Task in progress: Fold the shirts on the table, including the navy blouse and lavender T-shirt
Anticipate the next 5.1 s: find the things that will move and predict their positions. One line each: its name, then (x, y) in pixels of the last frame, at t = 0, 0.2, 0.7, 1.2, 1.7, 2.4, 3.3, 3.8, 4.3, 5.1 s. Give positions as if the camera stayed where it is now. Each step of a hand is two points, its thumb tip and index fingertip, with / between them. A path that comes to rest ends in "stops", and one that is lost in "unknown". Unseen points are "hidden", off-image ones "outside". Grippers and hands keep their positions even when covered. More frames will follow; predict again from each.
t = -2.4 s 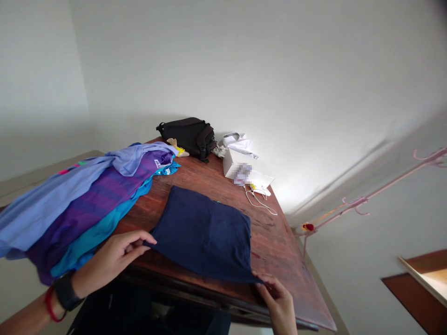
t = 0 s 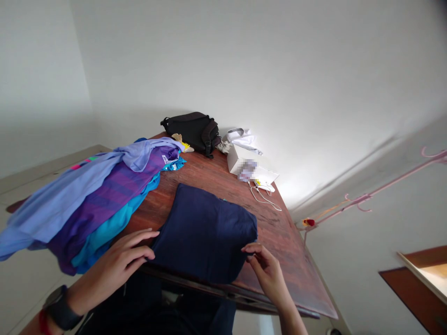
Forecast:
navy blouse: (205, 233) (205, 233) (221, 214) (219, 208) (218, 209) (223, 203) (219, 204) (216, 205) (214, 205) (223, 209)
left hand: (147, 257)/(151, 259) (149, 254)/(154, 252) (187, 185)/(187, 183) (193, 181)/(194, 180) (192, 187)/(196, 179) (224, 214)/(226, 203) (216, 215)/(213, 199) unknown
right hand: (250, 255)/(245, 254) (255, 253)/(252, 250) (267, 218)/(266, 221) (255, 209)/(254, 210) (253, 211)/(252, 211) (226, 210)/(227, 201) (220, 212)/(224, 202) unknown

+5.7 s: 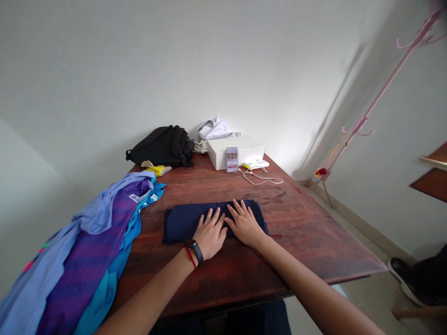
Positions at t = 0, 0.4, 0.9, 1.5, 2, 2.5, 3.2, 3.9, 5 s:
navy blouse: (213, 212) (212, 214) (221, 226) (217, 222) (212, 221) (211, 221) (211, 220) (233, 217) (237, 213)
left hand: (225, 229)/(225, 216) (226, 231)/(228, 228) (224, 211)/(224, 202) (211, 219)/(206, 205) (187, 217)/(178, 205) (162, 214)/(161, 208) (180, 217)/(180, 211) (243, 190)/(243, 191) (272, 257)/(269, 227)
right hand: (226, 219)/(228, 206) (227, 222)/(229, 207) (226, 209)/(228, 198) (231, 212)/(235, 198) unknown

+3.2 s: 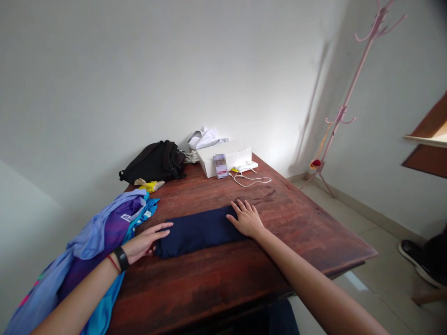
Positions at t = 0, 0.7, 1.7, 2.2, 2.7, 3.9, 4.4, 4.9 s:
navy blouse: (203, 230) (223, 223) (224, 219) (222, 218) (223, 221) (229, 225) stops
left hand: (170, 231)/(172, 225) (226, 196)/(229, 197) (260, 258)/(256, 228) (247, 233)/(233, 221) (239, 235)/(232, 230) (222, 209)/(228, 200) (233, 229)/(230, 213) (236, 232)/(231, 212)
right hand: (228, 215)/(232, 202) (235, 209)/(233, 202) (227, 195)/(226, 189) (214, 194)/(214, 187) (228, 201)/(228, 194) (236, 209)/(233, 197) (235, 227)/(230, 213) (236, 227)/(231, 212)

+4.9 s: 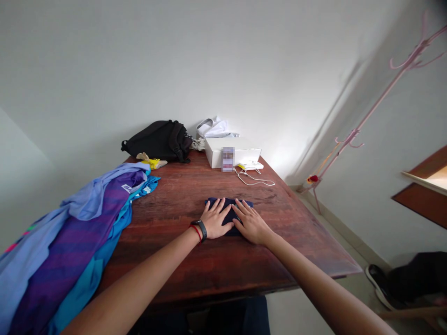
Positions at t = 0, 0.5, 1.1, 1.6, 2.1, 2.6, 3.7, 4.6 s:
navy blouse: (230, 216) (228, 216) (228, 216) (230, 215) (230, 213) (215, 198) (193, 173) (192, 175)
left hand: (234, 224)/(231, 205) (234, 225)/(231, 206) (233, 225)/(232, 206) (232, 225)/(231, 206) (249, 242)/(248, 215) (231, 213)/(230, 196) (206, 180)/(207, 170) (234, 215)/(230, 201)

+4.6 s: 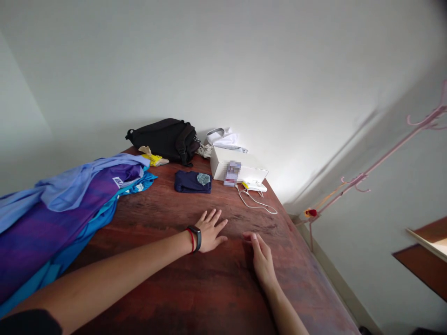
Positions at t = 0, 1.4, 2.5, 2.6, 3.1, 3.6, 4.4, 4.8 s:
left hand: (228, 240)/(227, 221) (179, 191)/(184, 189) (199, 177)/(195, 172) (200, 178)/(195, 172) (202, 181)/(200, 172) (203, 184)/(204, 177) (204, 180)/(204, 175) (200, 174)/(200, 175)
right hand: (253, 235)/(243, 237) (249, 237)/(242, 241) (243, 238)/(238, 241) (242, 238)/(238, 241) (241, 238)/(237, 243) stops

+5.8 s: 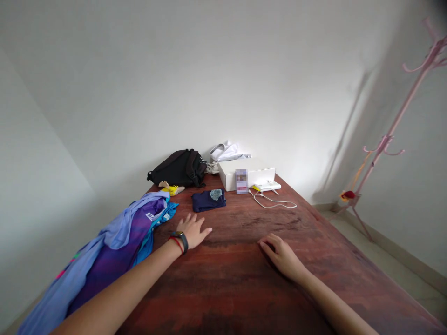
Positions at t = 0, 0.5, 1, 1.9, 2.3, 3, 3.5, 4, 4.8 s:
lavender T-shirt: (87, 254) (87, 254) (95, 246) (180, 237) (210, 247) (205, 257) (197, 265) (191, 284) (188, 290)
left hand: (211, 227)/(203, 218) (115, 222)/(113, 214) (124, 211)/(121, 220) (229, 190)/(229, 194) (256, 263)/(248, 235) outside/(168, 305) outside (243, 241)/(231, 265) (241, 265)/(235, 264)
right hand: (261, 241)/(260, 249) (237, 233)/(232, 235) (239, 235)/(236, 239) (240, 227)/(235, 232) unknown

